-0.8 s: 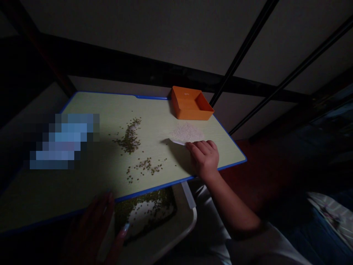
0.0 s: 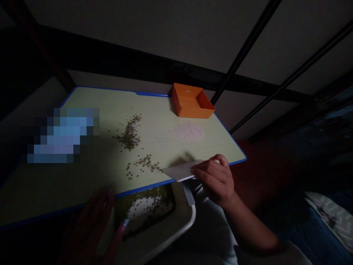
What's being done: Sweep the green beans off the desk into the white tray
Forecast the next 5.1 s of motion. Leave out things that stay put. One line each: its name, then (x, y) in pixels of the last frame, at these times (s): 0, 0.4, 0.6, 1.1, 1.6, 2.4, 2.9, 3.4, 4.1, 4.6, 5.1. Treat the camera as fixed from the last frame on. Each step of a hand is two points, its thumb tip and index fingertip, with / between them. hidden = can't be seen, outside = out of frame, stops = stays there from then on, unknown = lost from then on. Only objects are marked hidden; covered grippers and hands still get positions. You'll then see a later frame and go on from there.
white plastic scraper: (183, 172) (199, 152) (198, 158) (193, 169) (193, 166) (189, 162) (192, 167) (189, 163) (188, 167) stops
right hand: (198, 173)/(191, 174) (212, 143)/(205, 142) (206, 145)/(200, 145) (200, 155)/(194, 155) (201, 151)/(196, 152) (196, 148)/(191, 149) (198, 153)/(194, 154) (195, 149)/(191, 151) (195, 153)/(190, 154) stops

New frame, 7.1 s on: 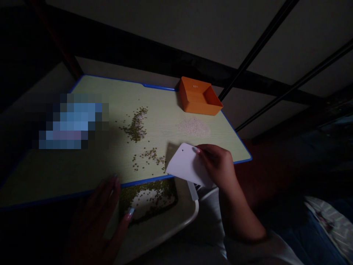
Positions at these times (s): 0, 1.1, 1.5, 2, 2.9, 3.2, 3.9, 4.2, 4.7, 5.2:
white plastic scraper: (189, 164) (175, 161) (173, 165) (193, 165) (192, 166) (190, 165) (187, 164) (189, 165) (188, 163) (188, 161)
right hand: (197, 150)/(192, 151) (182, 146)/(178, 148) (178, 148)/(173, 152) (204, 150)/(200, 152) (202, 151)/(198, 153) (200, 151)/(196, 153) (197, 149)/(193, 150) (198, 149)/(194, 151) (196, 147)/(193, 149) (196, 146)/(193, 149)

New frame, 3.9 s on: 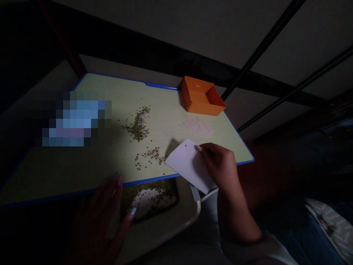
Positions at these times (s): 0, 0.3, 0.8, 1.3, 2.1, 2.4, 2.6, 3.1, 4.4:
white plastic scraper: (190, 164) (192, 165) (191, 163) (191, 162) (190, 165) (187, 165) (187, 166) (188, 166) (200, 173)
right hand: (200, 149)/(195, 150) (201, 150)/(197, 152) (199, 147)/(196, 150) (199, 146)/(196, 149) (198, 150)/(195, 152) (196, 149)/(192, 152) (195, 150)/(191, 153) (196, 150)/(193, 153) (217, 167)/(213, 170)

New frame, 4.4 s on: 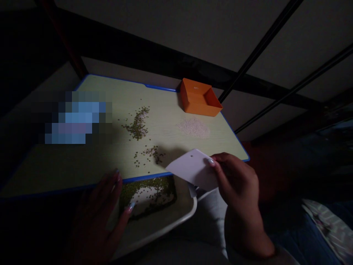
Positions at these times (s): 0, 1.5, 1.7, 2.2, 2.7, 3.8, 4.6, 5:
white plastic scraper: (195, 169) (180, 182) (186, 176) (196, 167) (190, 167) (192, 141) (163, 158) (173, 161)
small scatter of green beans: (149, 155) (151, 155) (151, 155) (150, 154) (150, 154) (150, 154) (139, 158) (143, 160)
right hand: (211, 164)/(207, 166) (186, 198)/(179, 195) (189, 192)/(180, 187) (204, 183)/(194, 174) (193, 180)/(185, 179) (205, 147)/(198, 147) (170, 163)/(164, 166) (183, 167)/(177, 171)

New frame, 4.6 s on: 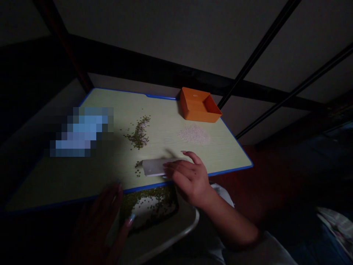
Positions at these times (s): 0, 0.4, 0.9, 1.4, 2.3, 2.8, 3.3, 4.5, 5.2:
white plastic scraper: (164, 167) (174, 170) (196, 159) (191, 164) (185, 173) (185, 175) (178, 172) (170, 168) (181, 171)
small scatter of green beans: (140, 168) (144, 169) (153, 169) (153, 169) (153, 169) (153, 169) (149, 169) (143, 168) (149, 170)
right hand: (171, 173)/(164, 176) (184, 176)/(177, 181) (210, 161)/(204, 159) (207, 172)/(200, 169) (198, 173)/(191, 174) (198, 174)/(192, 175) (191, 172)/(184, 169) (174, 153)/(170, 156) (191, 160)/(184, 161)

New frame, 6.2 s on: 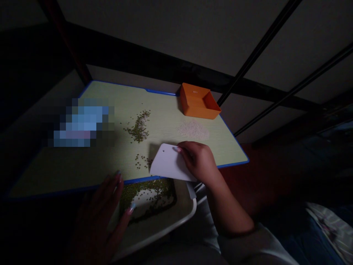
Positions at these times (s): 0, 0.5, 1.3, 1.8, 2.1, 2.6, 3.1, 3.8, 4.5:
white plastic scraper: (173, 162) (187, 155) (186, 171) (194, 162) (189, 164) (192, 152) (184, 152) (198, 159) (190, 157)
small scatter of green beans: (144, 161) (149, 162) stops
right hand: (179, 148)/(175, 151) (199, 145)/(196, 149) (196, 187)/(187, 181) (208, 175)/(199, 170) (196, 179)/(189, 174) (202, 164)/(195, 160) (191, 161)/(183, 159) (212, 166)/(206, 160) (203, 164)/(196, 159)

